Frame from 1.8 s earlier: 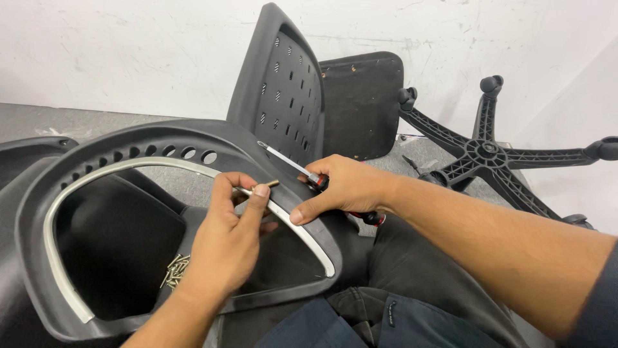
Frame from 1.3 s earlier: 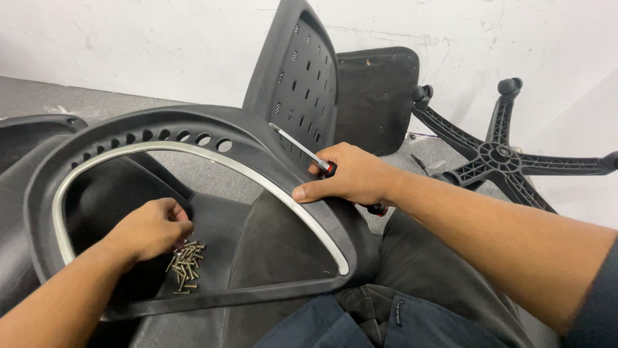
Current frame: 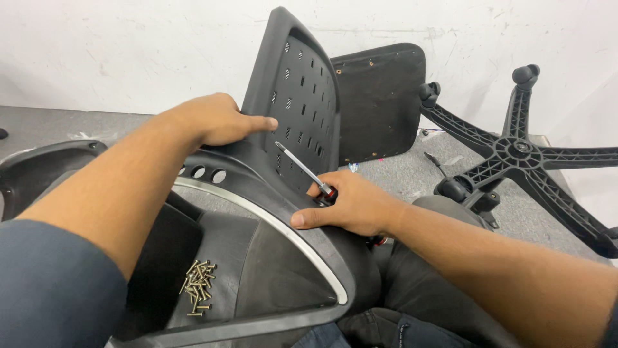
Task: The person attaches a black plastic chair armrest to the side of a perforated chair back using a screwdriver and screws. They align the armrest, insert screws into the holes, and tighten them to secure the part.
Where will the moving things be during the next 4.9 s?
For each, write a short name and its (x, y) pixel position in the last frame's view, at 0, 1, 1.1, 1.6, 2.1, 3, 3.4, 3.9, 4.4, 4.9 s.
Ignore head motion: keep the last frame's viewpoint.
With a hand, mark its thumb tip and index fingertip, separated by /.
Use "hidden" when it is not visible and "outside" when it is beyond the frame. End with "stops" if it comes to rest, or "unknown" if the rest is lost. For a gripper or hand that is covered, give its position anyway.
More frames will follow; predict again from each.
red and black screwdriver: (326, 190) (310, 182) (309, 190) (312, 197) (356, 212) (343, 204) (334, 199) (337, 176) (330, 169) (338, 174)
black loop armrest with silver trim: (230, 182) (218, 157) (214, 163) (211, 177) (218, 187) (218, 185) (216, 186) (215, 183) stops
perforated black chair back: (299, 102) (318, 73) (321, 71) (307, 80) (310, 83) (311, 82) (307, 81) (304, 75) (303, 72) (310, 76)
left hand: (272, 129)/(238, 132) (280, 82)/(251, 62) (275, 87)/(251, 67) (262, 141)/(231, 71) (262, 174)/(235, 84) (257, 167)/(226, 96) (255, 166)/(223, 94) (261, 159)/(217, 93) (261, 156)/(216, 91) (261, 153)/(224, 89)
right hand: (295, 225)/(314, 212) (272, 225)/(297, 181) (267, 233)/(296, 190) (280, 244)/(297, 195) (346, 201)/(326, 203) (342, 214)/(338, 209) (332, 209)/(330, 204) (351, 178)/(354, 188) (342, 183)/(333, 164) (352, 181)/(331, 171)

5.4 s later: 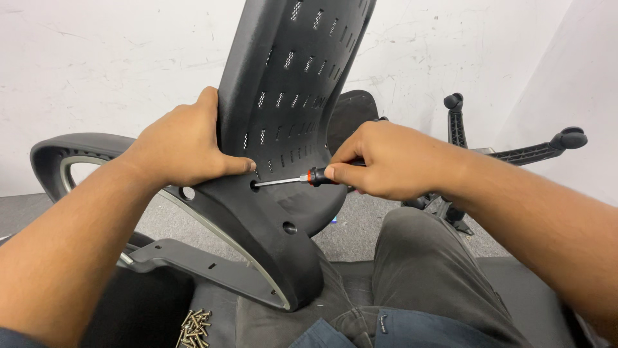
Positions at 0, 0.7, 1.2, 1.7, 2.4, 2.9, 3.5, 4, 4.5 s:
red and black screwdriver: (317, 176) (323, 178) (351, 199) (323, 202) (304, 220) (303, 223) (340, 216) (333, 231) (337, 232)
black loop armrest with silver trim: (203, 201) (205, 200) (234, 181) (248, 190) (247, 195) (233, 198) (234, 192) (227, 186) (228, 185)
perforated black chair back: (288, 102) (291, 101) (331, 112) (334, 129) (322, 140) (304, 143) (315, 140) (319, 145) (319, 153)
left hand: (245, 171)/(212, 117) (249, 168)/(215, 116) (278, 149)/(259, 123) (292, 155)/(271, 140) (283, 109)/(263, 96) (271, 186)/(263, 184) (272, 203)/(264, 188) (260, 203)/(256, 185) (260, 204)/(254, 189)
right hand: (325, 175)/(332, 179) (339, 188)/(339, 175) (340, 218)/(347, 238) (301, 225)/(311, 227) (283, 262)/(316, 258) (284, 258)/(308, 259) (351, 221)/(335, 237) (347, 243)/(339, 258) (356, 243)/(332, 230)

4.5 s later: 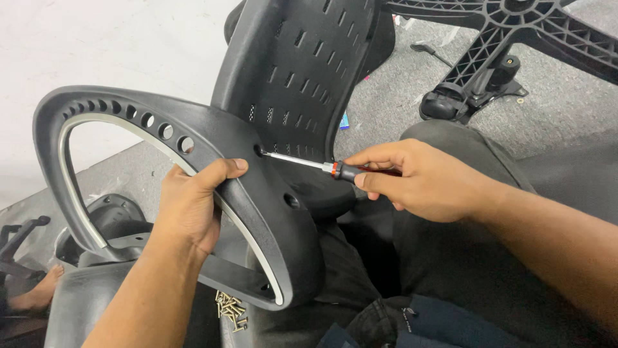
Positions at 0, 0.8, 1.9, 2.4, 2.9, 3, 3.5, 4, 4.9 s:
red and black screwdriver: (341, 171) (332, 148) (321, 140) (336, 139) (347, 142) (344, 139) (345, 135) stops
black loop armrest with silver trim: (194, 155) (194, 155) (189, 162) (202, 162) (204, 160) (203, 161) (208, 159) stops
perforated black chair back: (293, 77) (291, 83) (282, 87) (286, 92) (293, 91) (291, 90) (298, 86) stops
left hand: (239, 166)/(230, 148) (239, 167)/(228, 155) (234, 172)/(224, 160) (251, 154)/(233, 142) (253, 162)/(241, 145) stops
right hand: (365, 180)/(335, 170) (352, 155)/(332, 144) (341, 151)/(331, 128) (362, 137)/(340, 136) (362, 143)/(349, 137) (366, 149)/(347, 130) (373, 128)/(357, 134) (369, 147)/(350, 124) (366, 147)/(346, 124)

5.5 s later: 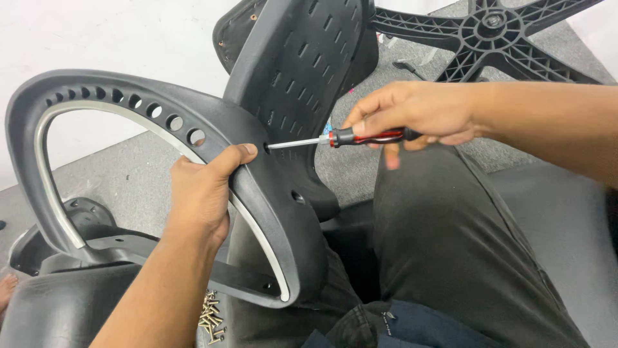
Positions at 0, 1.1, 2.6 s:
left hand: (251, 150)/(240, 135) (247, 147)/(236, 135) (233, 146)/(225, 134)
right hand: (357, 124)/(354, 142) (357, 136)/(338, 139) (352, 141)/(345, 126)

